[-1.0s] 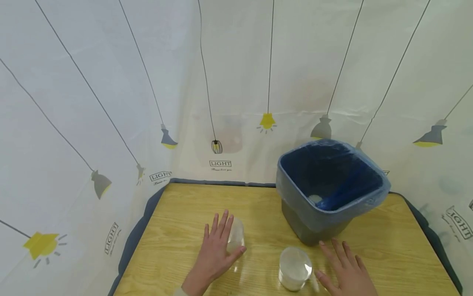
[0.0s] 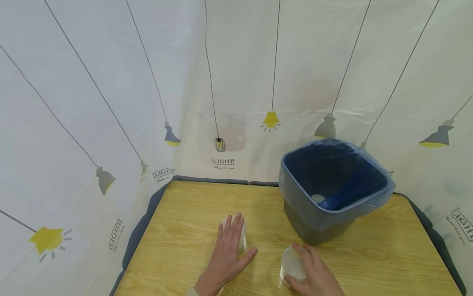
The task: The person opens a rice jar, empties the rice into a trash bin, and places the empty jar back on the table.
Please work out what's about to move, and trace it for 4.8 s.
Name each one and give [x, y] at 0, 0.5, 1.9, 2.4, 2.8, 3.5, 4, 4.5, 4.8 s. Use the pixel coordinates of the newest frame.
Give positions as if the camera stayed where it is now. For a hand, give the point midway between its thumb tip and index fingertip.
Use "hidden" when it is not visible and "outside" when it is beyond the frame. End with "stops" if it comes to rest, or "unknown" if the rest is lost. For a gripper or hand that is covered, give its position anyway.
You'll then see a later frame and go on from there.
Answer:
clear plastic rice jar: [294, 269] [288, 259] [290, 251] [284, 250] [283, 249] [282, 254] [281, 255] [284, 256] [285, 258]
clear round jar lid: [297, 261] [299, 253] [303, 247] [296, 246] [296, 244] [294, 248] [293, 249] [296, 250] [298, 252]
left hand: [250, 229] [257, 229] [288, 246] [282, 246] [282, 245] [284, 250] [283, 250] [287, 251] [288, 254]
right hand: [287, 254] [290, 241] [294, 234] [293, 234] [291, 229] [287, 236] [286, 237] [290, 239] [290, 243]

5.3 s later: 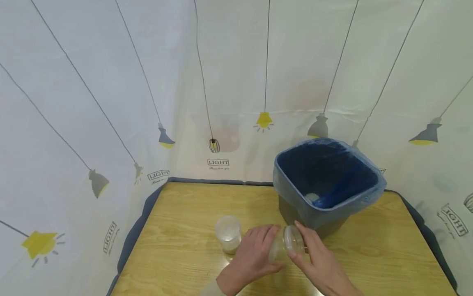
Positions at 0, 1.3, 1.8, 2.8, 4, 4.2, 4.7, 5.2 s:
right hand: [289, 230] [282, 241] [283, 235] [280, 237] [282, 232] [281, 235] [281, 240] [282, 231]

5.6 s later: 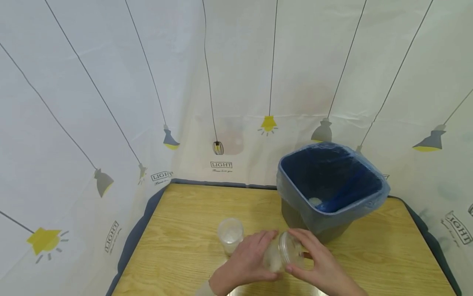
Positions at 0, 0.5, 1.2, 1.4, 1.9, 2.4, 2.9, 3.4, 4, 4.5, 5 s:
clear plastic rice jar: [278, 253] [278, 255] [281, 253] [282, 255] [282, 256] [278, 248] [274, 241] [272, 237] stops
clear round jar lid: [291, 251] [291, 252] [295, 250] [296, 252] [297, 253] [311, 252] [333, 261] [348, 259] [351, 267] [349, 275] [349, 275]
left hand: [278, 248] [278, 250] [282, 250] [282, 251] [283, 251] [279, 246] [274, 239] [272, 234] [269, 229] stops
right hand: [283, 241] [284, 243] [288, 239] [287, 240] [288, 243] [302, 243] [322, 248] [334, 246] [339, 257] [335, 267] [333, 267]

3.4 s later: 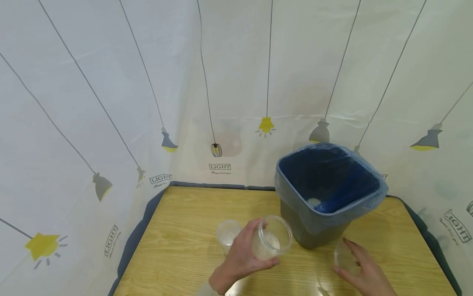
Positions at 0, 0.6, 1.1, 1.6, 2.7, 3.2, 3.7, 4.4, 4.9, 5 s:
clear plastic rice jar: [271, 238] [268, 235] [268, 236] [269, 236] [265, 239] [264, 239] [262, 239] [255, 228] [251, 195] [251, 192]
clear round jar lid: [347, 259] [350, 268] [349, 275] stops
gray trash bin with blue liner: [327, 194] [327, 194] [327, 194] [327, 194] [327, 194] [328, 195] [325, 196] [314, 200] stops
right hand: [334, 246] [338, 258] [334, 267] [333, 268] [386, 199] [375, 173] [369, 177] [354, 191] stops

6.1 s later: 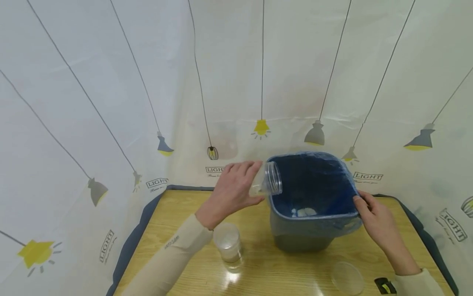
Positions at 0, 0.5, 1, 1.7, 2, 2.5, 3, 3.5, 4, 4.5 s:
clear plastic rice jar: [263, 179] [266, 179] [266, 178] [267, 179] [270, 179] [271, 178] [273, 178] [274, 177] stops
left hand: [262, 179] [266, 178] [264, 176] [263, 172] [264, 171] [265, 171] [267, 170] stops

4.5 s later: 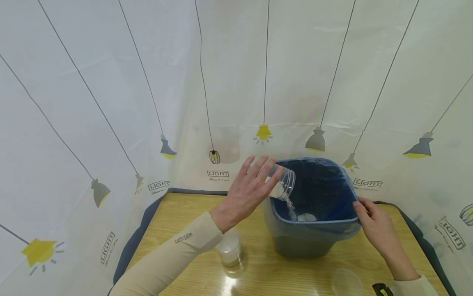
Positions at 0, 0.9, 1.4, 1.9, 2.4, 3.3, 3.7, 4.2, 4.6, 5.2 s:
clear plastic rice jar: [278, 180] [281, 181] [283, 182] [285, 184] [287, 186] [287, 185] [283, 184] [283, 186] [271, 184] [223, 193]
left hand: [270, 173] [274, 177] [275, 177] [282, 178] [282, 182] [282, 178] [277, 180] [275, 182] [266, 183] [224, 191]

